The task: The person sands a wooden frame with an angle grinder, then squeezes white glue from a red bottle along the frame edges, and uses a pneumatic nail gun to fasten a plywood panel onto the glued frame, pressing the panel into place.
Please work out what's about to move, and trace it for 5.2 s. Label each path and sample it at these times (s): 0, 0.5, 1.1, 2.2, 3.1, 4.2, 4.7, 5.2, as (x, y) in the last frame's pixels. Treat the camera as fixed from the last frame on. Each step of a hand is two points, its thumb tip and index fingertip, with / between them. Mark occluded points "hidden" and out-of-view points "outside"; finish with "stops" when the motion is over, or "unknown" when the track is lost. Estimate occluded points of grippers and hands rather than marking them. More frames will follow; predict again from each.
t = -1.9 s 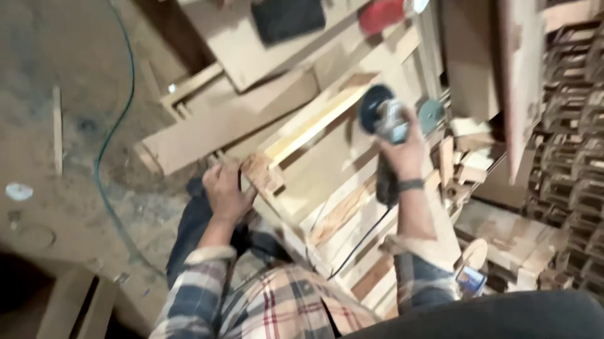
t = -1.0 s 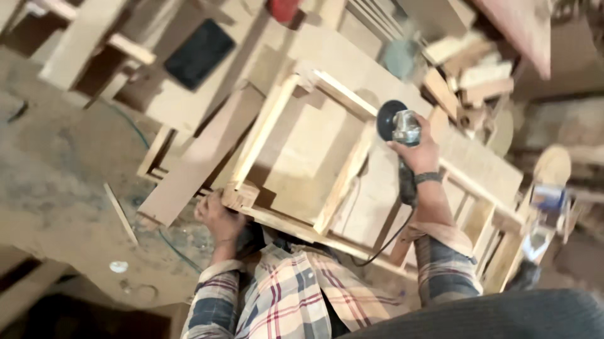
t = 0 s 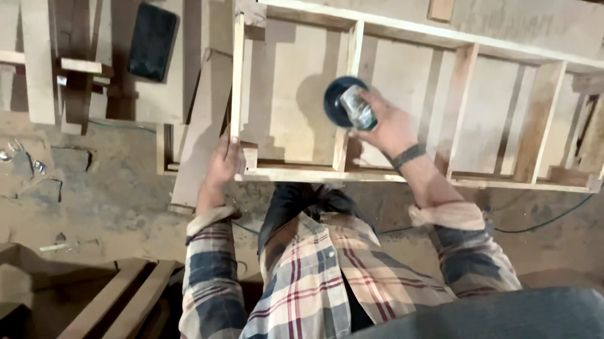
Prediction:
angle grinder with blue disc: (357, 108) (352, 197) (447, 215) (454, 152) (452, 140) (551, 71) (540, 85) (524, 176)
long ladder-like wooden frame: (434, 108) (429, 122) (435, 133) (440, 128) (438, 121) (431, 116) (428, 116) (443, 120)
left hand: (234, 139)/(232, 125) (235, 153)/(235, 145) (291, 180)/(287, 164) (324, 173)/(310, 168) (336, 151)/(314, 154) (310, 162)/(296, 169) (303, 162)/(290, 166) (315, 152)/(304, 157)
right hand: (351, 136)/(361, 90) (352, 219)/(352, 182) (429, 226)/(463, 205) (442, 169)/(467, 138) (439, 158)/(461, 127) (530, 85)/(572, 53) (521, 101)/(555, 74) (506, 188)/(542, 167)

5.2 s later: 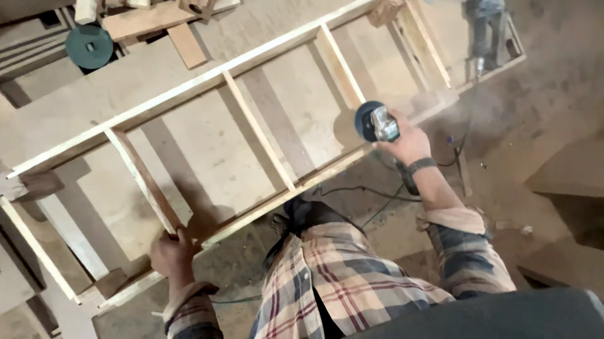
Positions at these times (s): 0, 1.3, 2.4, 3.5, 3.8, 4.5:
angle grinder with blue disc: (382, 126) (449, 119) (452, 99) (448, 75) (463, 121) (401, 2)
left hand: (181, 227)/(178, 235) (288, 172)/(252, 160) stops
right hand: (375, 147)/(390, 108) (442, 139)/(459, 105) (446, 121)/(461, 87) (443, 94)/(457, 57) (456, 139)/(471, 106) (393, 24)/outside

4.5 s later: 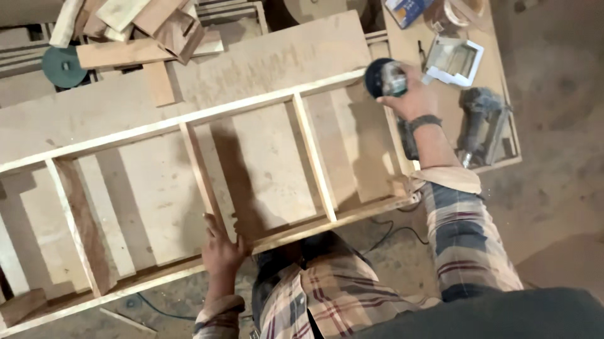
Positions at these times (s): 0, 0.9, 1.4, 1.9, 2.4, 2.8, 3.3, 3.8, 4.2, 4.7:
angle grinder with blue disc: (392, 83) (412, 75) (399, 83) (425, 148) (400, 227) (418, 222) (339, 237) (426, 268) (464, 201) (440, 139)
long ladder-like wooden frame: (204, 184) (202, 188) (204, 187) (202, 186) (203, 185) (203, 184) (208, 183) (201, 183) (189, 188) (174, 200)
left hand: (239, 233)/(202, 214) (238, 234)/(201, 216) (239, 238)/(202, 218) (237, 234)/(201, 216) (239, 234)/(201, 214) (221, 251)/(218, 235) (229, 249)/(226, 227) (224, 246)/(229, 232) (215, 257)/(214, 244) (205, 283)/(200, 268)
right hand: (379, 102)/(401, 67) (395, 96)/(418, 57) (394, 104)/(411, 63) (417, 168)/(437, 132) (395, 251)/(416, 214) (404, 239)/(436, 208) (336, 260)/(348, 220) (409, 279)/(448, 258) (446, 212)/(481, 188) (427, 153)/(456, 124)

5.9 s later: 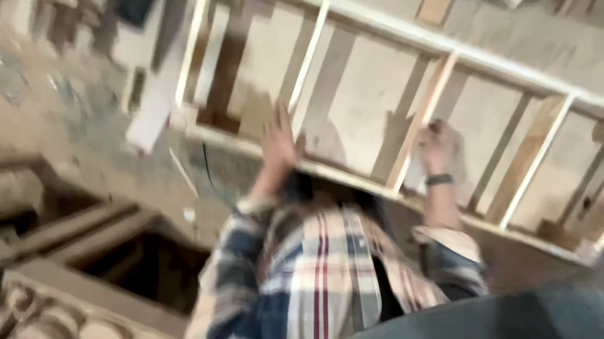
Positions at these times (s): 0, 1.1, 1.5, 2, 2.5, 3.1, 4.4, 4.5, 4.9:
red glue bottle: hidden hidden outside outside outside outside (197, 90) (205, 94) (223, 87)
long ladder-like wooden frame: (411, 127) (418, 109) (399, 114) (404, 119) stops
left hand: (310, 140)/(295, 118) (291, 154)/(292, 142) (284, 142)/(284, 124) outside (142, 55)/(143, 45) (187, 27)/(182, 13) (229, 125)/(226, 96) (240, 132)/(237, 101) (254, 126)/(241, 96)
right hand: (434, 125)/(440, 120) (410, 141)/(427, 144) (345, 148)/(363, 134) (320, 157)/(326, 156) (325, 153)/(329, 153) (310, 136)/(330, 131) (280, 102)/(267, 93) (292, 96)/(280, 84) (288, 81)/(282, 66)

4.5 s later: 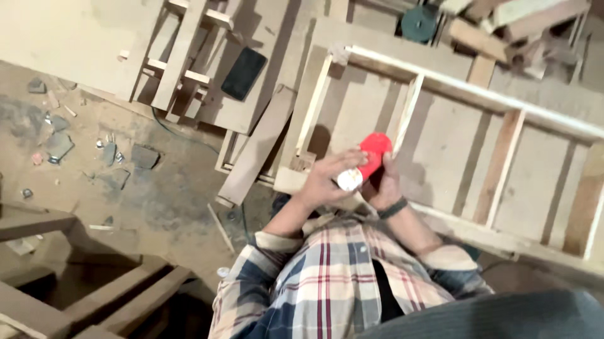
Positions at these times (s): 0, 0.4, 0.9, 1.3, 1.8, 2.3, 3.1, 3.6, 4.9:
red glue bottle: (369, 157) (378, 151) (335, 136) (309, 145) (303, 147) (320, 126) (376, 36) (395, 10) (512, 68)
long ladder-like wooden frame: (495, 171) (495, 171) (479, 154) (470, 141) (473, 140) (466, 142) (475, 157) (473, 164) (476, 172)
left hand: (361, 186)/(366, 160) (363, 181)/(352, 155) (362, 179)/(343, 175) (362, 178)/(340, 165) (368, 179)/(343, 169) (363, 179)/(336, 165) (364, 185)/(343, 172) (360, 187)/(341, 175) (332, 204)/(326, 197)
right hand: (391, 154)/(369, 143) (402, 143)/(381, 130) (360, 151)/(358, 108) (341, 161)/(334, 119) (339, 160)/(332, 120) (343, 141)/(346, 97) (381, 46)/(396, 14) (395, 18)/outside (507, 80)/(534, 68)

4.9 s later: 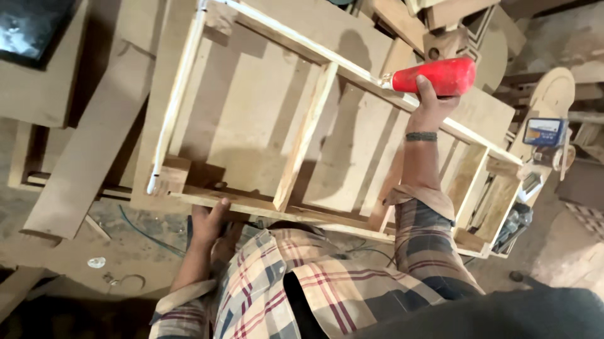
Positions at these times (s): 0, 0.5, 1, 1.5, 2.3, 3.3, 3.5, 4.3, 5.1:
red glue bottle: (432, 78) (463, 114) (468, 138) (389, 61) (372, 95) (338, 181) (372, 119) (368, 89) (243, 158)
long ladder-like wooden frame: (377, 169) (387, 169) (384, 168) (390, 161) (392, 166) stops
left hand: (225, 200)/(220, 189) (202, 202)/(196, 187) (199, 193)/(191, 183) (218, 185)/(214, 175) (222, 201)/(220, 191) (220, 204)/(213, 189) (220, 194)/(215, 186) (227, 202)/(219, 192) (157, 223)/(153, 216)
right hand: (422, 79)/(447, 69) (455, 111)/(479, 109) (478, 137)/(471, 128) (385, 57)/(402, 48) (365, 92)/(386, 85) (334, 186)/(349, 172) (368, 116)/(385, 107) (361, 86)/(382, 78) (226, 172)/(241, 155)

